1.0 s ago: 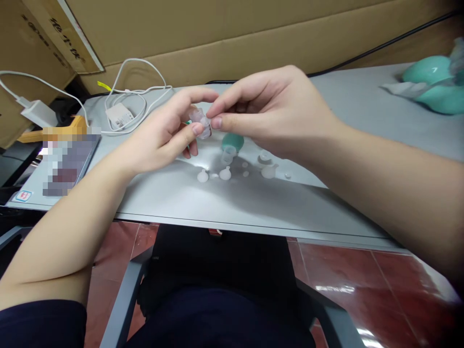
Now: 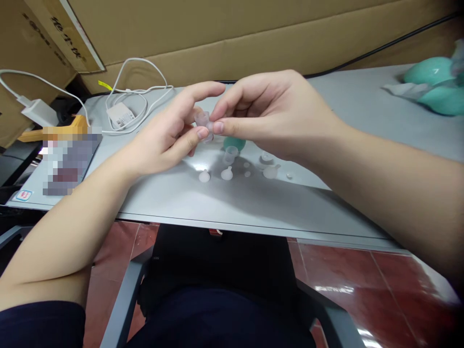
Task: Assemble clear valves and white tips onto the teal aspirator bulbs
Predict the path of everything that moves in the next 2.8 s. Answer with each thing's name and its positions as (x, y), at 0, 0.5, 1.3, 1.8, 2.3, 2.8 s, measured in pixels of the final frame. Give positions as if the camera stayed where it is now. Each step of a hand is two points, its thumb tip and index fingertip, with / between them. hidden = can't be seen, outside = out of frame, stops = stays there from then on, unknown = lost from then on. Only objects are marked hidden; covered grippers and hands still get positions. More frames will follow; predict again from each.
clear plastic valve housing: (204, 125) (207, 130) (208, 134) (205, 127) (210, 121) (208, 116)
left hand: (223, 136)/(228, 94) (220, 139)/(236, 91) (209, 141)/(219, 77) (208, 121)/(225, 69) (213, 126)/(223, 88) (212, 124)/(215, 123)
right hand: (196, 135)/(214, 125) (194, 146)/(220, 127) (202, 143)/(210, 137) (193, 139)/(215, 129) (203, 123)/(214, 133) (209, 122)/(209, 133)

